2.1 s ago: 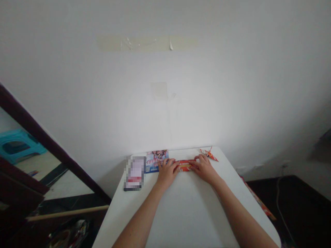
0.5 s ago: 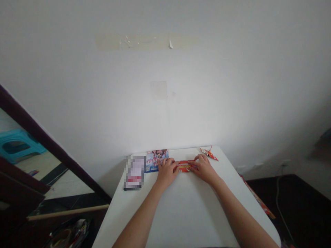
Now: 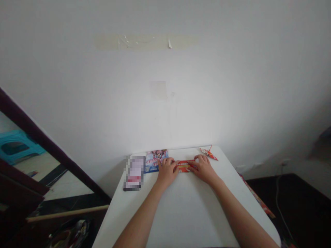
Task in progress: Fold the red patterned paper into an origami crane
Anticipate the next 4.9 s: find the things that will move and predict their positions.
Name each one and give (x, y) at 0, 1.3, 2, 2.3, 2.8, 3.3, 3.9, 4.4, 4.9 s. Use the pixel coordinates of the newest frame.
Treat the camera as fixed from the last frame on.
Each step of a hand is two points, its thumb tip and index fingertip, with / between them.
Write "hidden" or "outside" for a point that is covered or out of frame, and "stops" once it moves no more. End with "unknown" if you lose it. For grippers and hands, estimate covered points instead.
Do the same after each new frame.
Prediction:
left hand: (177, 168)/(180, 162) (177, 168)/(180, 162) (178, 169)/(180, 162) (178, 169)/(179, 161) (180, 170)/(178, 161) (181, 172)/(178, 161) (183, 173)/(178, 161) (179, 172)/(178, 161) (174, 171)/(175, 161)

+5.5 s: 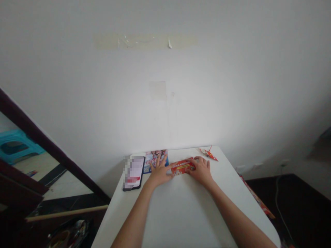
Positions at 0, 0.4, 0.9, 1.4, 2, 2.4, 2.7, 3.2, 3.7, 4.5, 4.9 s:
red patterned paper sheet with blue reverse: (183, 166) (183, 167) (182, 168) (182, 168) (182, 169) (182, 170) (182, 172) stops
left hand: (174, 176)/(176, 164) (184, 181)/(183, 172) (187, 181)/(184, 165) (186, 180)/(184, 165) (187, 180)/(184, 166) (186, 182)/(184, 166) (186, 185)/(185, 168) stops
right hand: (187, 170)/(188, 160) (190, 165)/(190, 158) (190, 169)/(189, 169) (189, 164)/(188, 164) (189, 162)/(186, 156) (189, 160)/(187, 157) (190, 161)/(188, 160) (189, 161)/(189, 160) (189, 163)/(188, 160) (189, 178)/(188, 160) (189, 184)/(189, 161)

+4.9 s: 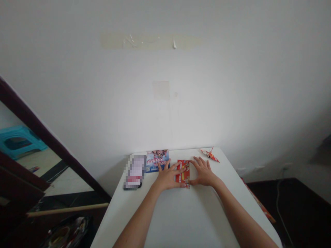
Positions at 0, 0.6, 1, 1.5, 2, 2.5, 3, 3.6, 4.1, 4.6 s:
right hand: (189, 184)/(190, 161) (189, 191)/(189, 162) (189, 186)/(188, 163) (189, 172)/(187, 172) (188, 168)/(187, 168) (189, 172)/(188, 171) (188, 169)/(187, 168) (189, 167)/(188, 166) (189, 163)/(187, 161) (188, 164)/(187, 162)

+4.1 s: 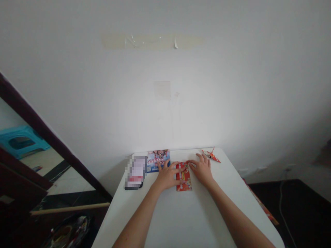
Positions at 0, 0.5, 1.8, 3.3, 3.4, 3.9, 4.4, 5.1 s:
red patterned paper sheet with blue reverse: (184, 176) (183, 176) (183, 176) (181, 170) (181, 170) (181, 170) (183, 173) (183, 173)
left hand: (184, 181)/(185, 169) (184, 181)/(185, 169) (184, 181)/(184, 168) (181, 174)/(182, 162) (181, 174)/(182, 162) (181, 175)/(182, 163) (182, 177)/(184, 165) (182, 177)/(184, 165)
right hand: (190, 164)/(188, 161) (189, 164)/(188, 162) (192, 185)/(189, 163) (191, 175)/(189, 173) (190, 176)/(189, 176) (189, 170)/(187, 169) (190, 171)/(189, 172) (189, 164)/(187, 161)

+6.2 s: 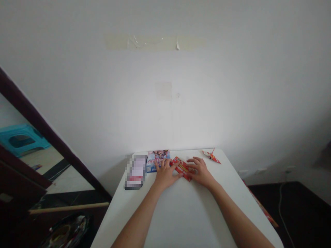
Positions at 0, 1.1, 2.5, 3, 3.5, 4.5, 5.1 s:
left hand: (182, 174)/(180, 163) (178, 171)/(172, 154) (184, 180)/(183, 165) (184, 181)/(183, 168) (183, 176)/(183, 169) (179, 169)/(177, 157) (178, 168)/(180, 165)
right hand: (188, 174)/(185, 167) (190, 167)/(188, 156) (192, 170)/(187, 166) (193, 171)/(189, 167) (194, 180)/(191, 171) (195, 164)/(195, 156) (194, 164)/(192, 164)

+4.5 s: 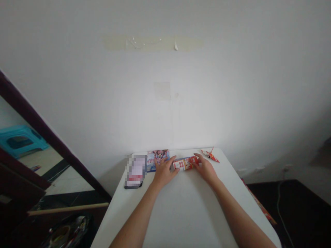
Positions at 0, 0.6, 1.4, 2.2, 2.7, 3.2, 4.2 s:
left hand: (178, 169)/(176, 157) (177, 168)/(180, 165) stops
right hand: (194, 163)/(194, 155) (193, 163)/(191, 163) (191, 164)/(191, 162) stops

